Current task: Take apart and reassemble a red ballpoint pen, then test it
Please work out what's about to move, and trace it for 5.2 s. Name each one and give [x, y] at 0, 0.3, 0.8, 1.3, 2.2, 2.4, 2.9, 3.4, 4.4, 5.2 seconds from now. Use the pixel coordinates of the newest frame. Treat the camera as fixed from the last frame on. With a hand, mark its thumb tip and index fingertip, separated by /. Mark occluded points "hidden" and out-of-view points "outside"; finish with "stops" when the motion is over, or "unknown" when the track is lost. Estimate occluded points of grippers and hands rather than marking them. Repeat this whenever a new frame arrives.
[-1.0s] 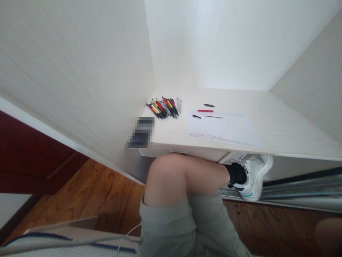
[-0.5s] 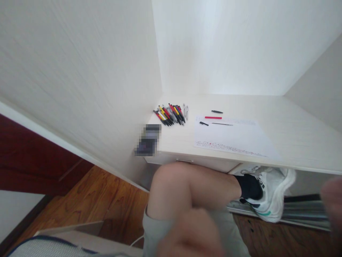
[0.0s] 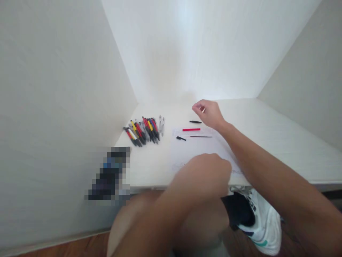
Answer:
right hand: [194, 109]/[194, 111] [193, 123]/[193, 124] [195, 137]/[193, 138] [191, 137]/[190, 142] [190, 138]/[192, 143] [189, 139]/[191, 143] [189, 140]/[189, 145] [189, 140]/[189, 145] [193, 144]/[192, 148] [196, 145]/[195, 147]

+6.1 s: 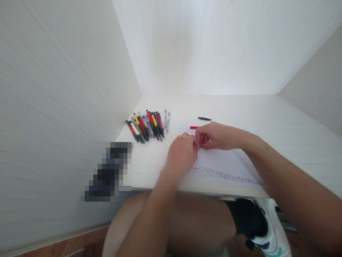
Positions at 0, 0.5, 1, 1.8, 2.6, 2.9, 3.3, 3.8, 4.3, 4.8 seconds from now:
red pen barrel: [194, 128] [194, 128] [194, 128] hidden [203, 121] [206, 119] [204, 120] [204, 118] [203, 121] [201, 123]
left hand: [196, 146]/[197, 146] [195, 139]/[197, 141] [195, 135]/[197, 138] [196, 129]/[197, 129] [187, 128]/[188, 130] [188, 126]/[190, 129] [190, 126]/[190, 128] [191, 125]/[190, 128] [192, 125]/[192, 127] [190, 128]/[193, 130]
right hand: [203, 146]/[201, 146] [201, 140]/[200, 140] [197, 135]/[198, 132] [192, 126]/[198, 118] [205, 123]/[197, 123] [202, 119]/[197, 121] [199, 120]/[195, 121] [198, 121]/[197, 121] [199, 121]/[196, 123] [198, 123]/[193, 125]

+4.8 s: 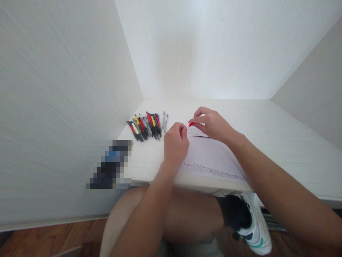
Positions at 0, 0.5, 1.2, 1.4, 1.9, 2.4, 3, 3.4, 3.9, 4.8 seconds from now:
red pen barrel: [192, 124] [191, 125] [192, 131] [190, 126] [189, 118] [181, 118] [175, 118] [177, 119] [170, 120] [191, 111]
thin ink refill: [202, 136] [202, 136] [202, 136] [202, 136] [202, 136] [202, 136] [200, 137] [199, 134] [194, 136] [200, 116]
left hand: [184, 128]/[187, 130] [184, 128]/[186, 130] [186, 122]/[188, 121] [185, 122]/[185, 114] [189, 125]/[191, 124] [184, 123]/[188, 125] [179, 123]/[181, 124] [174, 125]/[177, 126] [192, 129]/[178, 128] [198, 120]/[194, 123]
right hand: [192, 124]/[188, 126] [191, 124]/[188, 126] [184, 131]/[183, 133] [186, 124]/[185, 129] [193, 123]/[192, 123] [212, 139]/[208, 138] [210, 138]/[205, 139] [207, 136]/[205, 137] [200, 138]/[197, 137] [200, 113]/[202, 106]

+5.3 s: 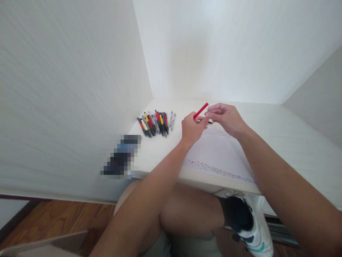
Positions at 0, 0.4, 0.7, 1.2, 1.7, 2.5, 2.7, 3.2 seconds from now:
red pen barrel: [201, 111] [193, 109] [191, 109] [191, 110] [192, 110] [194, 112] stops
thin ink refill: [207, 114] [201, 113] [199, 112] [199, 113] [200, 117] [200, 120] stops
black pen grip section: [210, 123] [210, 123] [205, 122] [205, 118] [210, 112] [212, 114] stops
left hand: [209, 118]/[202, 120] [201, 117]/[196, 120] [199, 116]/[192, 120] [199, 117]/[191, 121] [197, 121]/[194, 122] stops
right hand: [205, 115]/[208, 112] [211, 119]/[209, 115] [211, 123]/[208, 121] [210, 121]/[209, 120] [214, 112]/[217, 109] [216, 114]/[218, 110] stops

